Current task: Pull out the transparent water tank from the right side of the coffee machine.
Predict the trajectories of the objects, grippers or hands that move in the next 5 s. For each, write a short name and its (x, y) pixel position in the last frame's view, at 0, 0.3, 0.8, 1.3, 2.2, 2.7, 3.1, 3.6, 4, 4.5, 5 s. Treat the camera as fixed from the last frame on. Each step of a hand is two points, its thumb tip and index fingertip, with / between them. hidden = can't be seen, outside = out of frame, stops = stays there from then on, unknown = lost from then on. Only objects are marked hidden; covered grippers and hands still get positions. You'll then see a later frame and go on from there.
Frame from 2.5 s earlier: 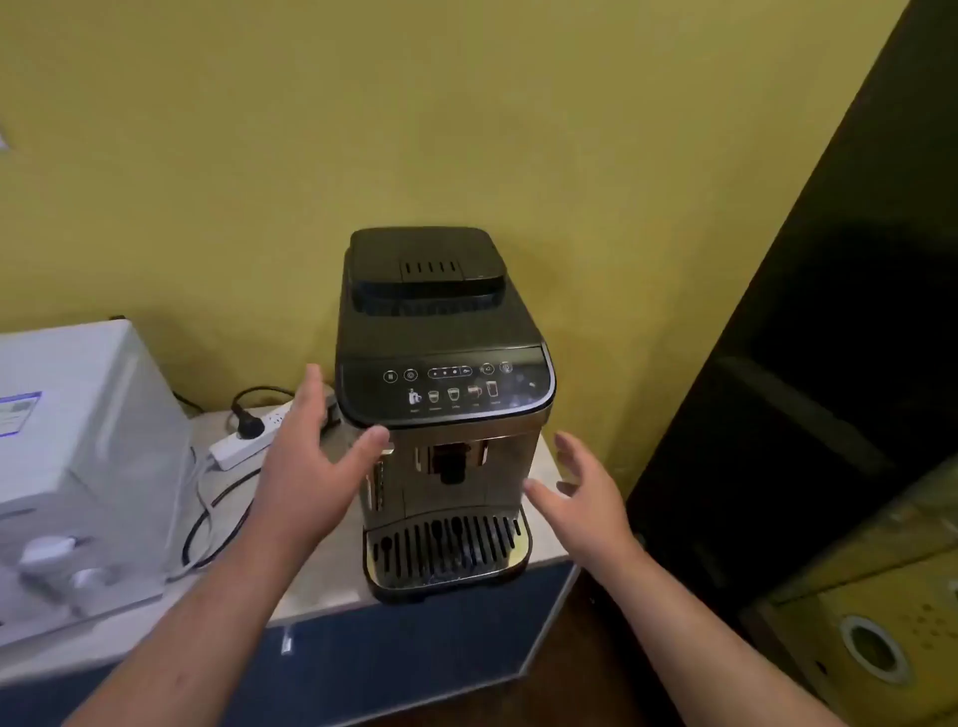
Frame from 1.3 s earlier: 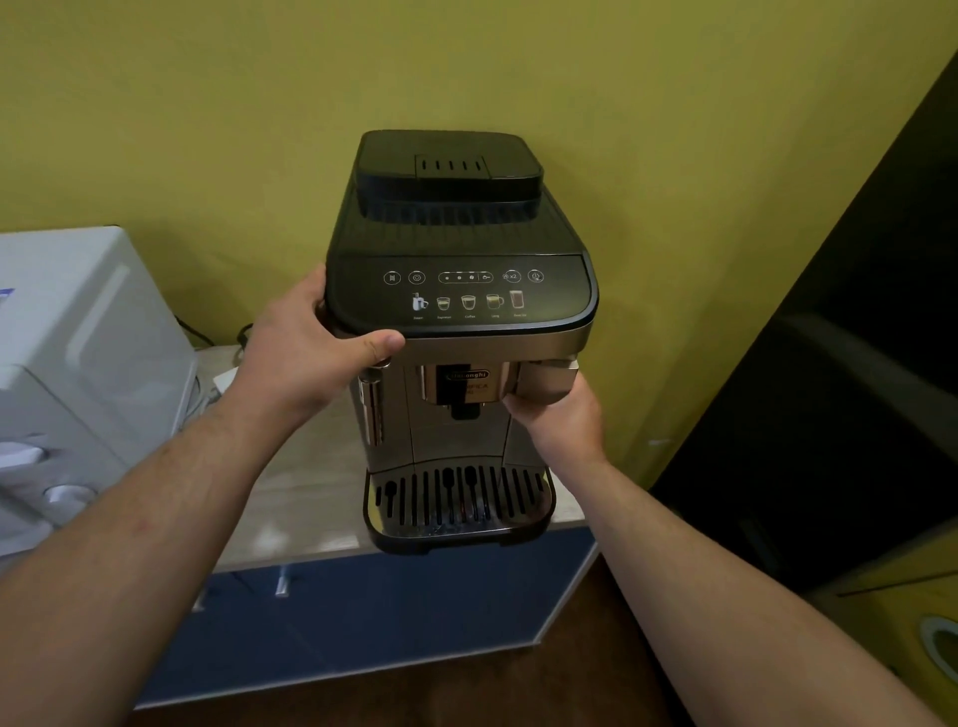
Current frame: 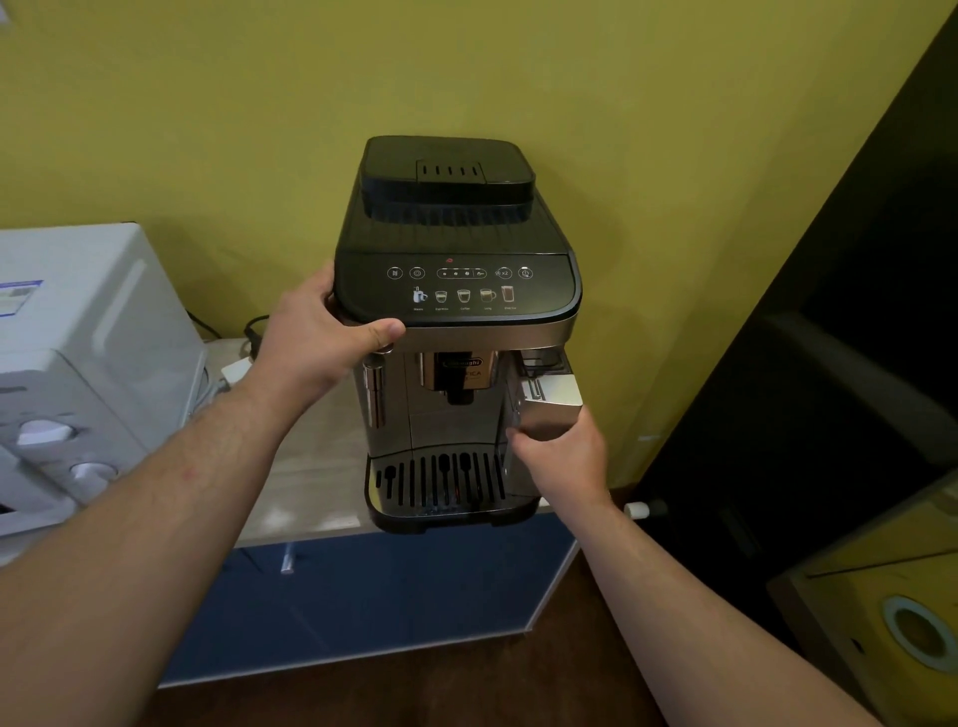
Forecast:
transparent water tank with silver front: (536, 412) (540, 419) (544, 425) (551, 442) (607, 528) (708, 643) (727, 634) (688, 595) (731, 584) (784, 524) (737, 424)
narrow clear plastic tank lid: (539, 364) (542, 368) (546, 376) (553, 394) (596, 452) (673, 551) (683, 528) (664, 529) (656, 477) (618, 487) (583, 437)
left hand: (398, 325)/(378, 265) (399, 326)/(377, 268) (401, 326)/(378, 267) (399, 326)/(379, 267) (470, 377)/(464, 361) (684, 536)/(689, 522) (695, 516)/(646, 492) (707, 558)/(687, 559) (679, 508)/(677, 537) (673, 507)/(625, 480) (621, 438)/(575, 424)
right hand: (506, 426)/(547, 410) (510, 438)/(552, 420) (512, 454)/(557, 431) (518, 493)/(570, 470) (618, 665)/(669, 625) outside outside outside/(767, 658) outside/(788, 678) (786, 687)/(838, 597) (729, 516)/(783, 470)

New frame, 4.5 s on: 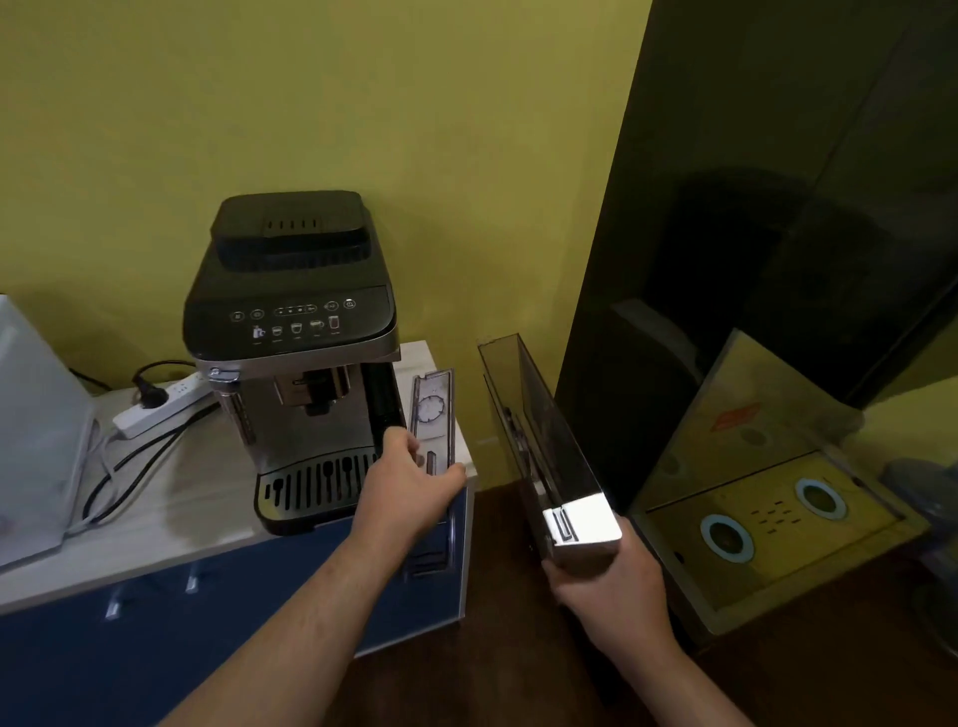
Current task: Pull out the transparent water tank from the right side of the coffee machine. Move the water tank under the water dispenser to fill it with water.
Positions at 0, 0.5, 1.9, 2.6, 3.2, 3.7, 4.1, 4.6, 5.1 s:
transparent water tank with silver front: (542, 462) (538, 397) (548, 382) (558, 388) (681, 484) outside outside outside outside
narrow clear plastic tank lid: (433, 457) (441, 426) (435, 408) (443, 437) stops
left hand: (461, 463)/(426, 449) (459, 422)/(430, 418) (472, 387)/(434, 375) (461, 359)/(448, 329) (562, 417)/(580, 372) (840, 570)/(812, 506) outside outside outside
right hand: (539, 572)/(578, 506) (533, 467)/(568, 426) (551, 441)/(575, 408) (601, 464)/(628, 416) (774, 574)/(818, 494) outside outside outside outside

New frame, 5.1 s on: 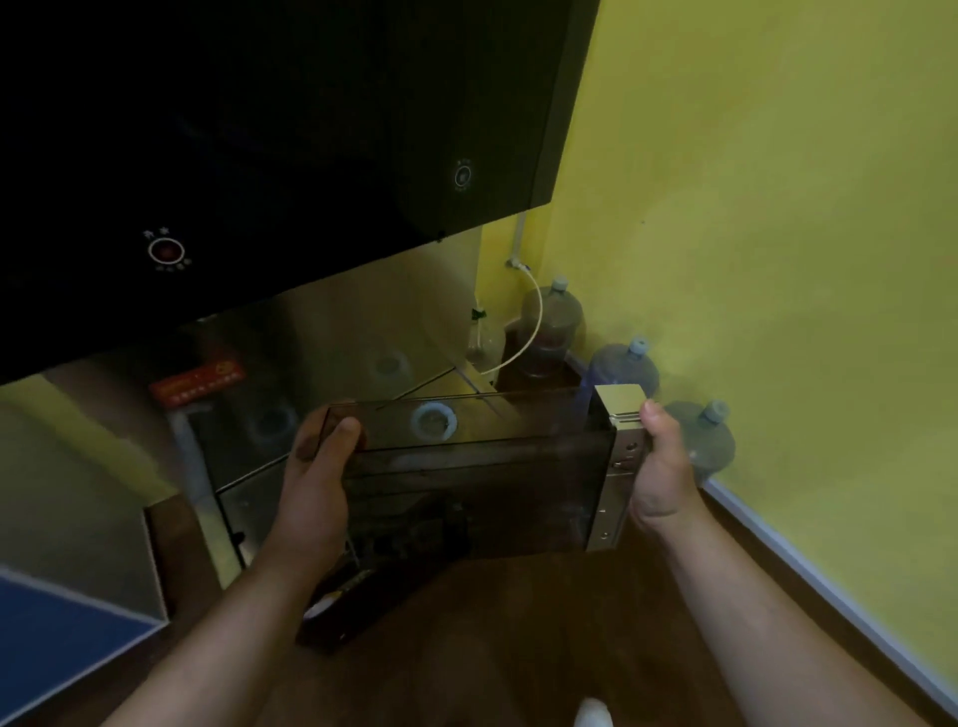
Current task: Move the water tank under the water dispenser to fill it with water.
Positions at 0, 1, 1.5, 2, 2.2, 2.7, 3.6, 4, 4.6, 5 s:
transparent water tank with silver front: (479, 472) (520, 375) (481, 330) (459, 304) (461, 301) (467, 299) stops
left hand: (350, 413)/(360, 409) (419, 379)/(427, 371) (387, 337)/(372, 323) (361, 309)/(338, 305) (353, 296)/(358, 297) (510, 278)/(479, 225) (351, 312)/(353, 312) (366, 302)/(387, 292) (364, 301)/(387, 291) (361, 297)/(369, 289)
right hand: (631, 400)/(594, 409) (593, 291)/(583, 313) (540, 246)/(526, 268) (516, 225)/(512, 242) (514, 222)/(501, 243) (510, 220)/(504, 238) (516, 222)/(504, 241) (519, 219)/(505, 243) (520, 218)/(502, 244) (518, 215)/(507, 237)

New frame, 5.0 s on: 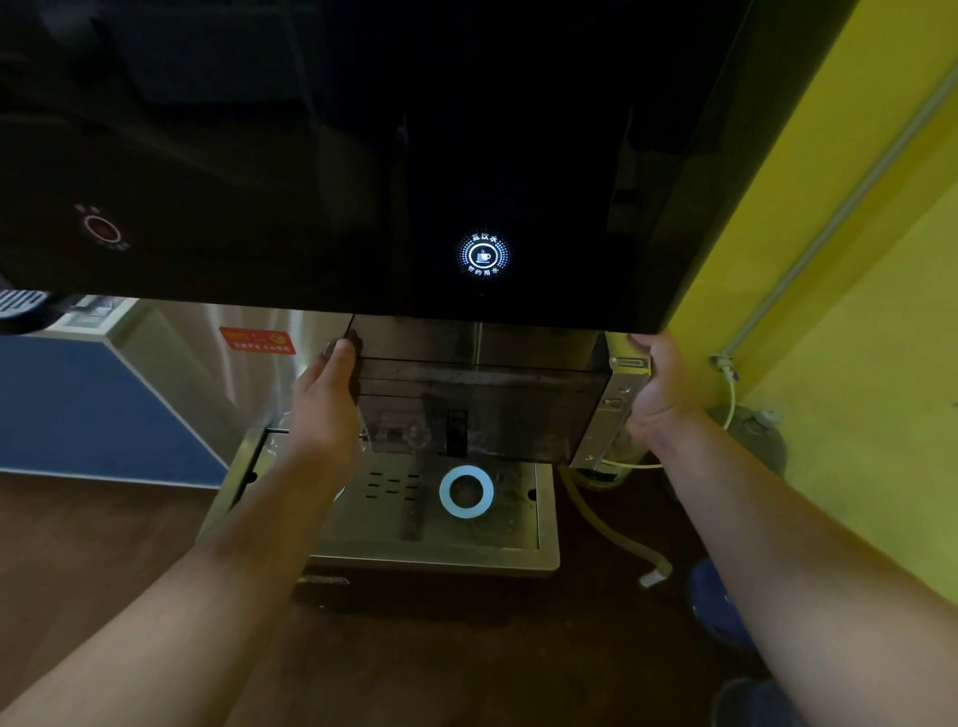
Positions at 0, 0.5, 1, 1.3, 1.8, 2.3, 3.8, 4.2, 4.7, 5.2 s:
transparent water tank with silver front: (485, 391) (486, 390) (486, 389) (486, 389) (485, 388) (486, 388) (486, 388) (484, 390) (504, 391) (520, 394)
left hand: (348, 342)/(368, 337) (349, 341)/(372, 340) (349, 340)/(373, 343) (347, 342)/(372, 341) (347, 339)/(368, 336) (345, 337)/(371, 339) (351, 342)/(371, 341) (336, 349)/(366, 361) (475, 423)/(470, 344) (508, 387)/(484, 278)
right hand: (631, 328)/(594, 349) (634, 326)/(598, 346) (631, 321)/(594, 340) (633, 324)/(598, 345) (631, 317)/(597, 342) (634, 317)/(594, 339) (632, 318)/(597, 338) (628, 319)/(594, 340) (625, 303)/(584, 322) (626, 297)/(588, 322)

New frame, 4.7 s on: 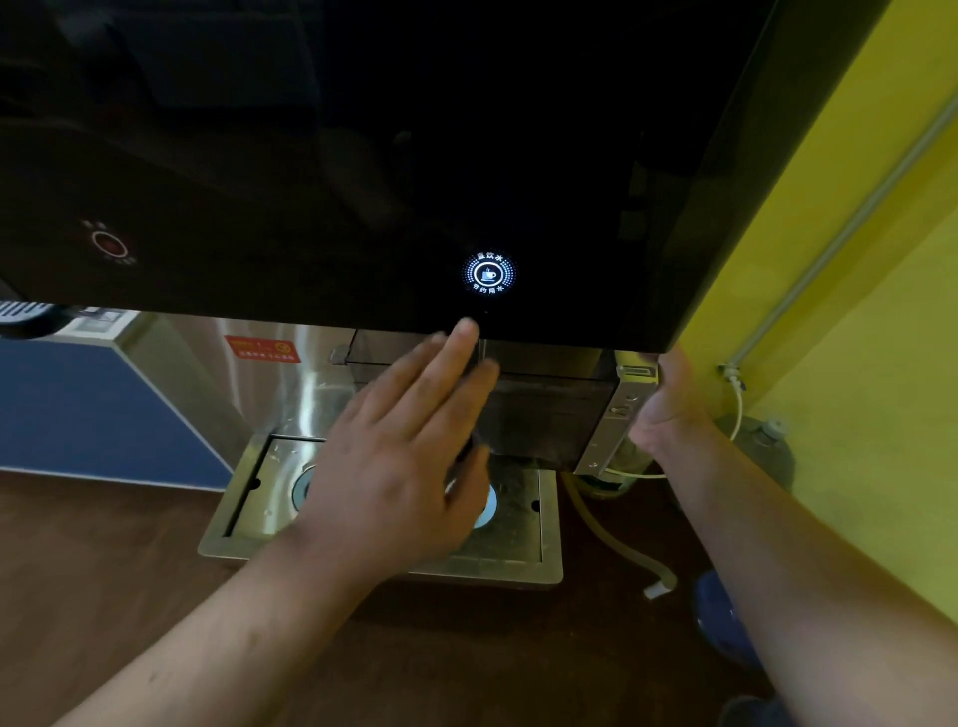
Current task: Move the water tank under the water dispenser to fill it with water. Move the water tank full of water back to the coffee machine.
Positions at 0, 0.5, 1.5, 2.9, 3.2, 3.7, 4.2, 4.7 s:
transparent water tank with silver front: (509, 405) (525, 409) (493, 448) outside outside outside outside outside
left hand: (479, 442)/(475, 362) (512, 405)/(490, 295) (360, 448)/(366, 419) outside outside outside outside outside
right hand: (632, 319)/(591, 336) (633, 313)/(594, 337) (637, 378)/(602, 395) (60, 521)/(28, 561) outside outside outside outside

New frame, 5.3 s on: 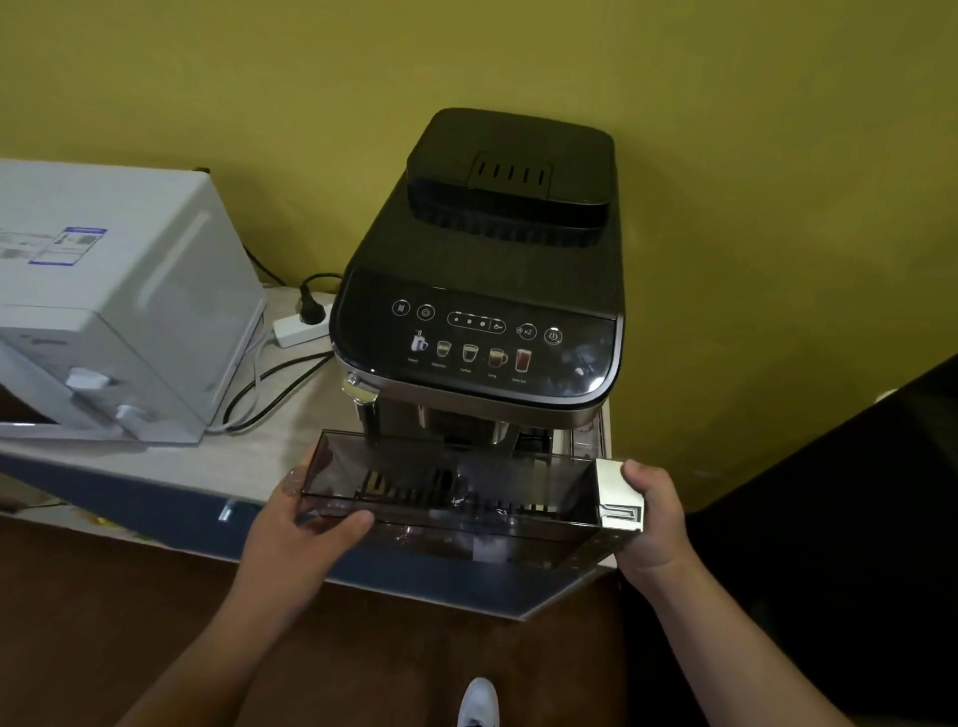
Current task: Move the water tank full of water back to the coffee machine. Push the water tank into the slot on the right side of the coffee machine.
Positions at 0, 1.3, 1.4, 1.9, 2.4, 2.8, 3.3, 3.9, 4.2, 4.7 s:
transparent water tank with silver front: (467, 502) (462, 487) (461, 487) (455, 491) (453, 486) (451, 496) (438, 506) stops
narrow clear plastic tank lid: (585, 441) (601, 436) (601, 435) (637, 459) (707, 420) (748, 432) (459, 459) (439, 463) (436, 465) (446, 465)
right hand: (620, 461)/(589, 473) (592, 461)/(590, 462) (599, 466)/(594, 470) (624, 450)/(630, 461) (717, 431)/(723, 433) (758, 470)/(758, 458) (487, 469)/(486, 470) (451, 466)/(455, 478) (444, 465)/(448, 473) (468, 483)/(454, 458)

